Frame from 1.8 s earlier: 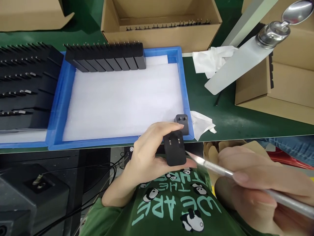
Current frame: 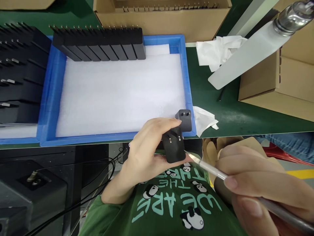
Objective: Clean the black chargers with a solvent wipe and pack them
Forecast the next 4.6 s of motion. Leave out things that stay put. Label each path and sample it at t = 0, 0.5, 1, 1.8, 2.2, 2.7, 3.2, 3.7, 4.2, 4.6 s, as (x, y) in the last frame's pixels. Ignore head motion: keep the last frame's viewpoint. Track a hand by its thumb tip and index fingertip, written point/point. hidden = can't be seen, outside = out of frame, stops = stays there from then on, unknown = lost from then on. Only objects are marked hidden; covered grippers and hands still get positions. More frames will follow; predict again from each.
black charger: (174, 145) (172, 145) (173, 147) (173, 148) (175, 156) (177, 160) (175, 161) (168, 167) (170, 171) (168, 170)
silver craft knife: (250, 191) (249, 190) (250, 188) (246, 184) (257, 164) (261, 155) (259, 148) (243, 193) (238, 212) (236, 208)
left hand: (194, 160)/(185, 124) (191, 160)/(183, 124) (189, 159)/(181, 125) (188, 159)/(182, 128) (191, 174)/(191, 139) (193, 177)/(199, 144) (191, 177)/(199, 146) (174, 166)/(197, 154) (177, 169)/(201, 160) (175, 169)/(200, 164)
right hand: (224, 190)/(222, 191) (233, 185)/(244, 185) (233, 182)/(239, 183) (225, 186)/(228, 180) (230, 159)/(228, 170) (231, 155)/(240, 174) (255, 144)/(230, 152) (218, 204)/(218, 197) (231, 229)/(202, 212) (224, 230)/(201, 210)

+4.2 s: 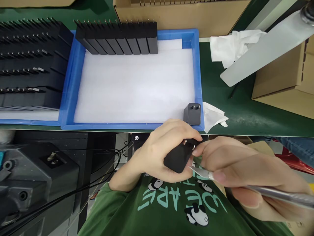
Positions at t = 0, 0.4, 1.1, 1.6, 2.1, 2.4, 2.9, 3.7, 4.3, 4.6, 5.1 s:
silver craft knife: (251, 187) (248, 185) (247, 184) (245, 176) (243, 172) (243, 172) (244, 171) (244, 176) (245, 173) stops
left hand: (186, 157)/(213, 144) (183, 157)/(212, 148) (187, 158)/(206, 144) (186, 156)/(208, 143) (184, 155)/(206, 143) (184, 155)/(209, 145) (182, 154)/(207, 149) (187, 157)/(208, 147) (186, 155)/(209, 146) (183, 155)/(211, 148) (183, 155)/(212, 147)
right hand: (242, 201)/(214, 186) (235, 203)/(212, 186) (231, 199)/(208, 185) (228, 183)/(206, 178) (228, 182)/(208, 171) (223, 185)/(207, 172) (222, 180)/(207, 172) (223, 192)/(204, 178) (218, 184)/(207, 178) (224, 178)/(207, 176) (225, 177)/(206, 175)

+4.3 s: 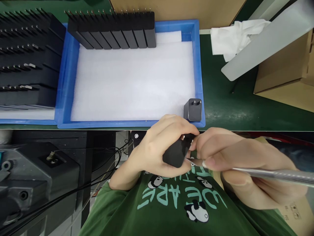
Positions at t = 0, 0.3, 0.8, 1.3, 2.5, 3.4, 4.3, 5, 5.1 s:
black charger: (178, 151) (178, 152) (178, 151) (176, 152) (175, 150) (169, 136) (178, 129) (199, 128) (198, 128)
silver craft knife: (251, 171) (251, 170) (250, 170) (250, 170) (254, 183) (296, 117) hidden hidden hidden
left hand: (187, 152)/(211, 143) (183, 153)/(213, 145) (183, 153)/(214, 144) (181, 152)/(211, 140) (180, 154)/(208, 135) (188, 139)/(187, 113) (203, 187)/(173, 100) (169, 131)/(170, 88) (188, 150)/(188, 98)
right hand: (222, 182)/(209, 177) (229, 177)/(209, 174) (230, 176)/(209, 174) (237, 183)/(213, 175) (236, 192)/(212, 182) (305, 123)/(290, 112) (182, 146)/(191, 112) (190, 142)/(256, 99) (190, 143)/(259, 100)

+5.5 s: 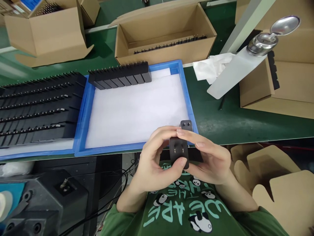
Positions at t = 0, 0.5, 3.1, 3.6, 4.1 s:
black charger: (179, 152) (177, 155) (284, 90) hidden hidden
black charger: (186, 125) (186, 125) (185, 132) (184, 131) (182, 131)
left hand: (184, 161)/(184, 135) (191, 183)/(178, 135) (189, 141)/(187, 121) (186, 142)/(185, 121) (188, 142)/(182, 121)
right hand: (183, 163)/(197, 144) (181, 158)/(179, 139) (285, 95)/(281, 82) unknown

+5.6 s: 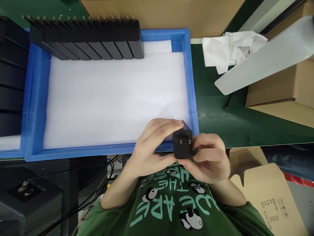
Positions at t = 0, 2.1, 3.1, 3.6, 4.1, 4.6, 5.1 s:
group of three black chargers: (123, 41) (116, 35) (166, 115) (169, 131) (162, 129) (160, 128) (161, 123)
left hand: (184, 150)/(186, 125) (126, 12)/outside (178, 127)/(169, 99) (171, 155)/(144, 93) (167, 145)/(152, 99) (162, 144)/(157, 107) (165, 143)/(158, 108)
right hand: (182, 158)/(197, 161) (204, 130)/(207, 121) (208, 130)/(210, 123) (204, 136)/(209, 124) (176, 139)/(189, 103) (176, 144)/(188, 110) (174, 142)/(184, 110)

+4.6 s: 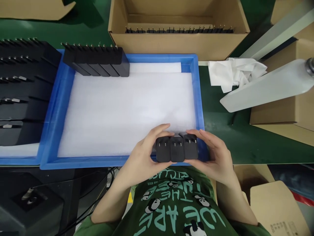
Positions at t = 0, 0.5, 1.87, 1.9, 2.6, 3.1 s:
white wipe: (233, 73) (233, 73) (219, 62) (220, 63) (211, 151) (244, 163)
left hand: (173, 159)/(170, 125) (176, 158)/(170, 125) (173, 155)/(160, 122) (171, 153)/(158, 123) (227, 156)/(221, 162) (245, 187)/(260, 190)
right hand: (185, 159)/(200, 130) (184, 158)/(196, 129) (266, 22)/(244, 40) (293, 11)/(254, 38) (269, 173)/(249, 167) outside/(268, 175)

